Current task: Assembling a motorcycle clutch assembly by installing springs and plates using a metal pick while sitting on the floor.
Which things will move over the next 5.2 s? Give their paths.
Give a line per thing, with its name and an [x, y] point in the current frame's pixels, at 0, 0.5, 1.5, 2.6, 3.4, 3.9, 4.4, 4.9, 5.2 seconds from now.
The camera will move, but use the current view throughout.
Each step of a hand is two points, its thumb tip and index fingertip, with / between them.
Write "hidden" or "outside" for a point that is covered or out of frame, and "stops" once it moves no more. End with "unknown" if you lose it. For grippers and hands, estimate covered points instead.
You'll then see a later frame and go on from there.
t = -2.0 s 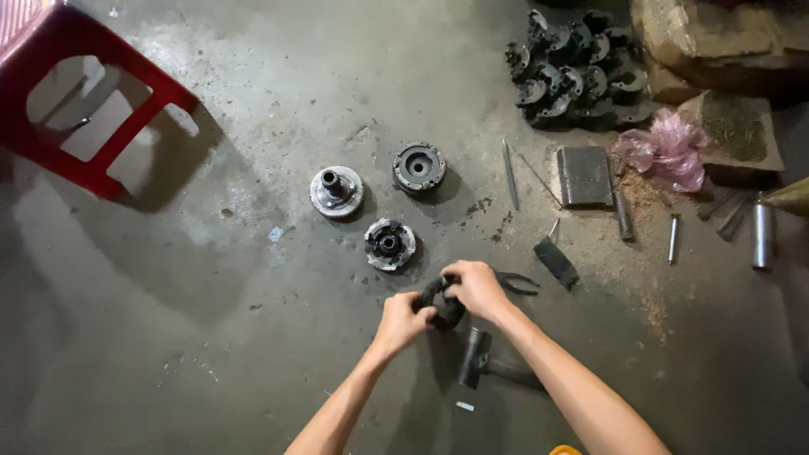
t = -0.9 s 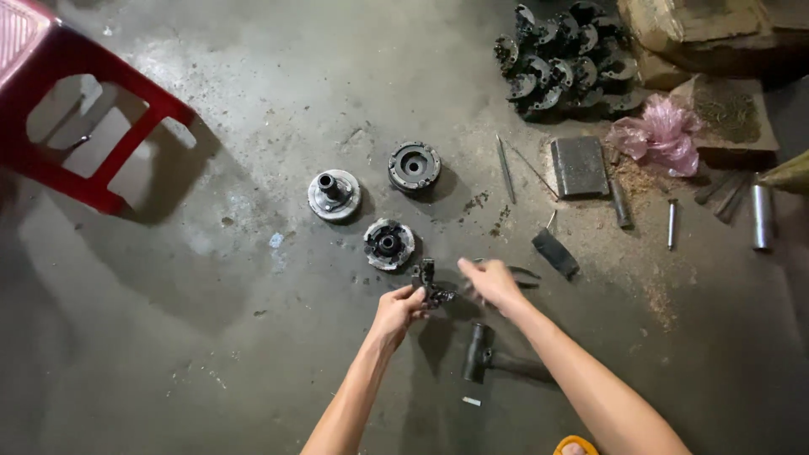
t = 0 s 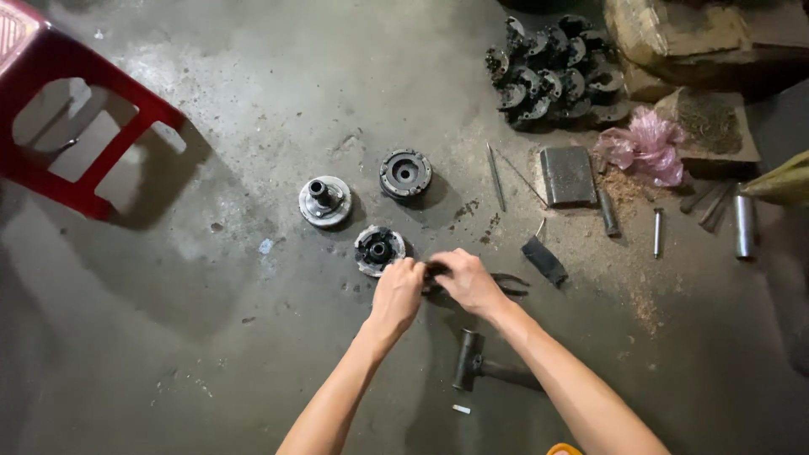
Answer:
curved black clutch shoe: [432, 278] [426, 284] [424, 275] [426, 266] [422, 277] [430, 280] [435, 274] [441, 260] [445, 278]
curved black clutch shoe: [418, 276] [418, 272] [412, 268] [424, 259] [424, 259] [424, 259] [418, 265] [424, 254] [425, 264]
curved black clutch shoe: [434, 268] [434, 270] [432, 257] [440, 225] [440, 225] [440, 225] [439, 257] [443, 237] [446, 253]
thin metal pick: [523, 179] [523, 179] [523, 179] [522, 153] [507, 162] [422, 235] [445, 242] hidden hidden
left hand: [416, 282]/[420, 270] [417, 290]/[410, 284] [399, 258]/[400, 239] [401, 317]/[400, 307] [416, 271]/[407, 281] [424, 277]/[413, 273] [419, 276]/[406, 260] [402, 279]/[397, 269] [416, 296]/[414, 281]
right hand: [439, 280]/[434, 259] [430, 289]/[431, 269] [449, 280]/[455, 260] [527, 182]/[525, 173] [500, 198]/[505, 187] [431, 252]/[430, 237] [443, 262]/[440, 258] [449, 263]/[450, 246] [472, 326]/[475, 303]

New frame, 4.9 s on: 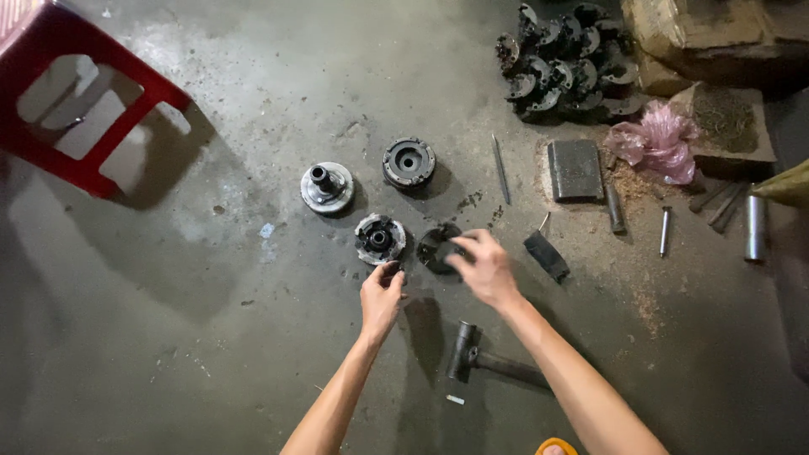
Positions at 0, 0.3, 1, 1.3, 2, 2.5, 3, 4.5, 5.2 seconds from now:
curved black clutch shoe: [442, 257] [446, 275] [446, 275] [440, 289] [437, 291] [435, 290] [439, 297] [438, 310] [463, 298]
curved black clutch shoe: [426, 250] [426, 261] [429, 257] [421, 275] [423, 275] [422, 277] [426, 280] [423, 277] [421, 265]
curved black clutch shoe: [445, 234] [448, 250] [448, 250] [444, 259] [441, 270] [435, 272] [443, 278] [446, 279] [438, 256]
thin metal pick: hidden hidden hidden [449, 249] [454, 262] [468, 266] [452, 266] hidden hidden
metal hammer: [488, 360] [488, 360] [514, 313] [518, 325] stops
left hand: [402, 274]/[397, 264] [415, 293]/[414, 277] [421, 286]/[435, 275] [414, 298]/[406, 281] [421, 285]/[421, 293] [419, 287]/[418, 281] [423, 288]/[427, 284] [420, 284]/[416, 279] [420, 305]/[416, 288]
right hand: [451, 261]/[452, 243] [471, 325]/[475, 303] [497, 303]/[496, 295] [449, 278]/[457, 269] [448, 287]/[450, 273] [454, 279]/[465, 272] [444, 292]/[444, 271] [452, 289]/[450, 279] [479, 280]/[483, 271]

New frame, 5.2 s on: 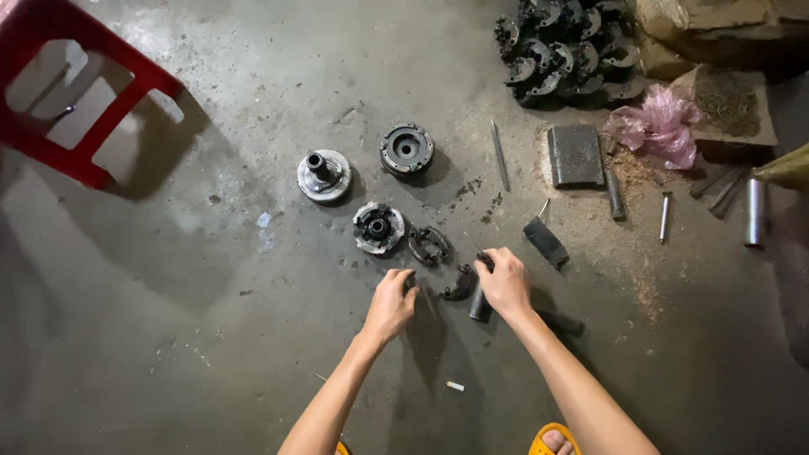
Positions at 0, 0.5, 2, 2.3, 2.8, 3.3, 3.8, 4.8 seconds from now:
curved black clutch shoe: [418, 250] [420, 247] [414, 285] [404, 284] [398, 284] [403, 287] [399, 308] [391, 280]
curved black clutch shoe: [436, 241] [436, 235] [431, 279] [421, 278] [419, 278] [412, 280] [414, 293] [415, 278]
thin metal pick: hidden [430, 225] [448, 279] [448, 289] [436, 289] [420, 296] [425, 301] [424, 278]
left hand: [417, 290]/[414, 274] [417, 289]/[415, 276] [421, 312]/[410, 295] [399, 301]/[399, 295] [401, 297]/[391, 280] [404, 290]/[400, 266] [407, 307]/[406, 298] [401, 295]/[389, 279]
right hand: [477, 265]/[481, 257] [433, 246]/[444, 232] [459, 291]/[454, 284] [462, 296]/[456, 293] [449, 294]/[443, 294] [431, 308]/[428, 303] [435, 303]/[432, 305] [435, 283]/[437, 286]

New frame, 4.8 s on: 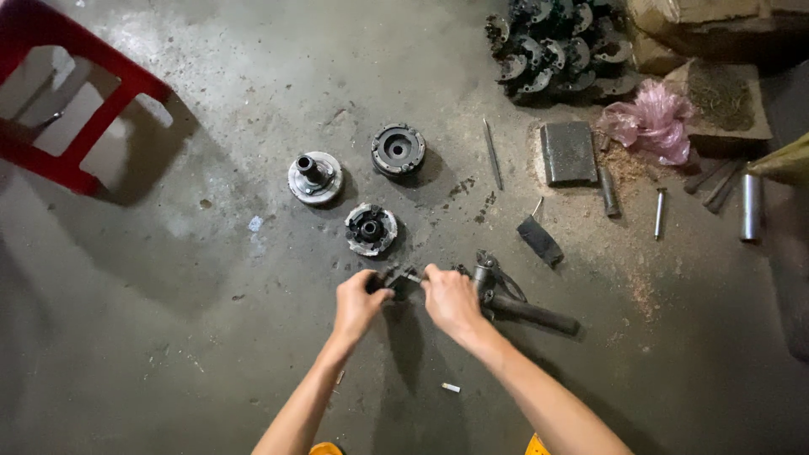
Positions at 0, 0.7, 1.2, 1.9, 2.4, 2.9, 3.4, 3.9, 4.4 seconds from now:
curved black clutch shoe: [382, 281] [374, 259] [372, 250] [362, 257] [362, 259] [365, 264] [348, 271] [325, 275] [326, 273]
curved black clutch shoe: [406, 278] [394, 251] [392, 247] [397, 249] [399, 249] [401, 249] [401, 248] [401, 248] [387, 260]
thin metal pick: [415, 278] [406, 259] [411, 256] [394, 268] [399, 275] [395, 266] hidden hidden hidden
left hand: [392, 296]/[380, 280] [367, 251]/[365, 249] [387, 256]/[382, 252] [374, 251]/[366, 253] [380, 252]/[365, 252] [377, 255]/[375, 262] [362, 279]/[353, 268] [362, 282]/[359, 261] [395, 279]/[385, 264]
right hand: [427, 283]/[428, 285] [408, 263]/[407, 258] [402, 265]/[403, 263] [410, 282]/[398, 271] [415, 289]/[404, 282] [404, 279]/[389, 255] [426, 251]/[418, 237] [415, 264]/[396, 250] [384, 273]/[396, 267]

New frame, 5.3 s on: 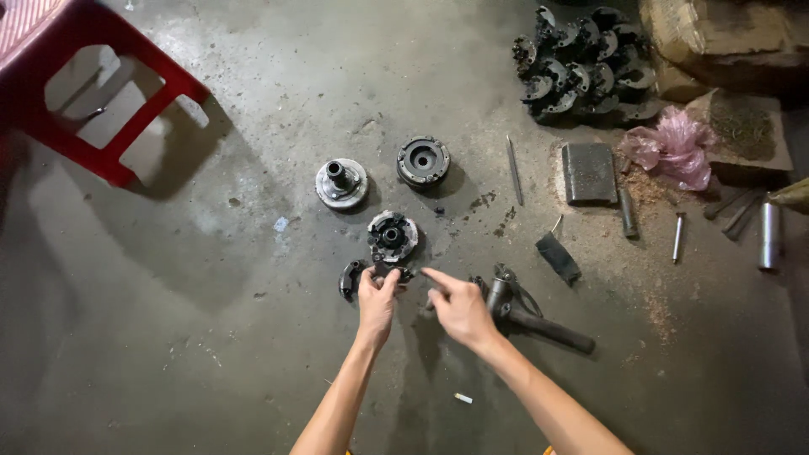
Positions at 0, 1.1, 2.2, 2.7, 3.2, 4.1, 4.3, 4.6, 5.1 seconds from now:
curved black clutch shoe: [479, 288] [479, 288] [479, 288] [479, 288] [479, 288] [479, 288] [479, 288] [465, 301] [460, 276]
curved black clutch shoe: [393, 270] [409, 271] [413, 280] [415, 282] [401, 277] [400, 281] [376, 286] [374, 278] [360, 288]
thin metal pick: [426, 281] hidden [445, 273] [459, 307] [441, 275] [436, 265] [456, 260] [497, 299] [456, 277]
left hand: [397, 270]/[386, 268] [399, 270]/[400, 268] [414, 281]/[410, 274] [413, 280]/[408, 274] [399, 275]/[394, 274] [402, 281]/[395, 277] [375, 300]/[374, 286] [380, 295]/[380, 283] [431, 300]/[430, 293]
right hand: [432, 294]/[420, 273] [428, 285]/[422, 259] [432, 287]/[432, 286] [432, 282]/[432, 284] [447, 281]/[438, 276] [443, 278]/[435, 264] [460, 269]/[451, 254] [467, 302]/[464, 295] [459, 295]/[469, 283]

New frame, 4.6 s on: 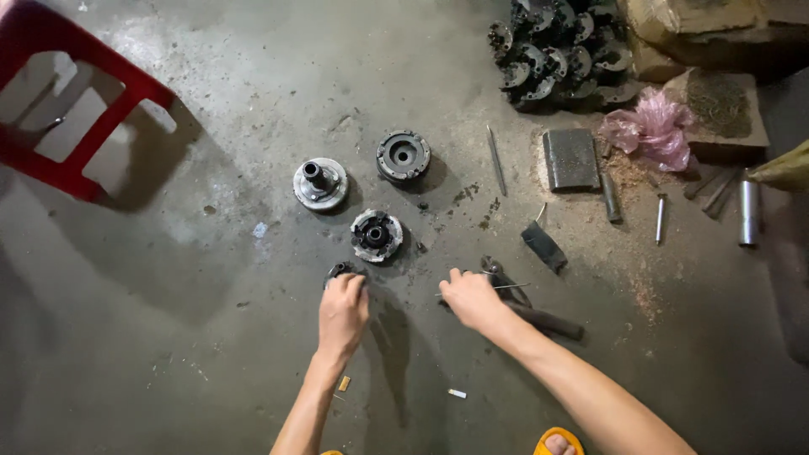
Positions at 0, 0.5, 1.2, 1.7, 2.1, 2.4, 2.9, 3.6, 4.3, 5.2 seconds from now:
curved black clutch shoe: [447, 300] [442, 272] [394, 281] [397, 284] [397, 279] [386, 279] [386, 276] [392, 275] [393, 276] [396, 281]
curved black clutch shoe: [359, 277] [345, 288] stops
thin metal pick: [485, 289] [444, 270] [454, 285] [447, 295] [443, 299] [436, 294] [419, 282] [416, 283] stops
left hand: [366, 293]/[366, 281] [419, 295]/[417, 288] [395, 272]/[392, 267] [405, 282]/[395, 268] [406, 283]/[393, 272] [393, 278]/[381, 270] [394, 282]/[383, 265] [396, 282]/[388, 272] [388, 278]/[386, 272] [385, 270]/[388, 269]
right hand: [456, 295]/[453, 287] [448, 288]/[457, 275] [420, 278]/[422, 276] [422, 278]/[420, 283] [420, 279]/[414, 279] [423, 284]/[428, 268] [426, 287]/[419, 284] [420, 290]/[417, 287] [420, 293]/[418, 293] [414, 297]/[415, 277]

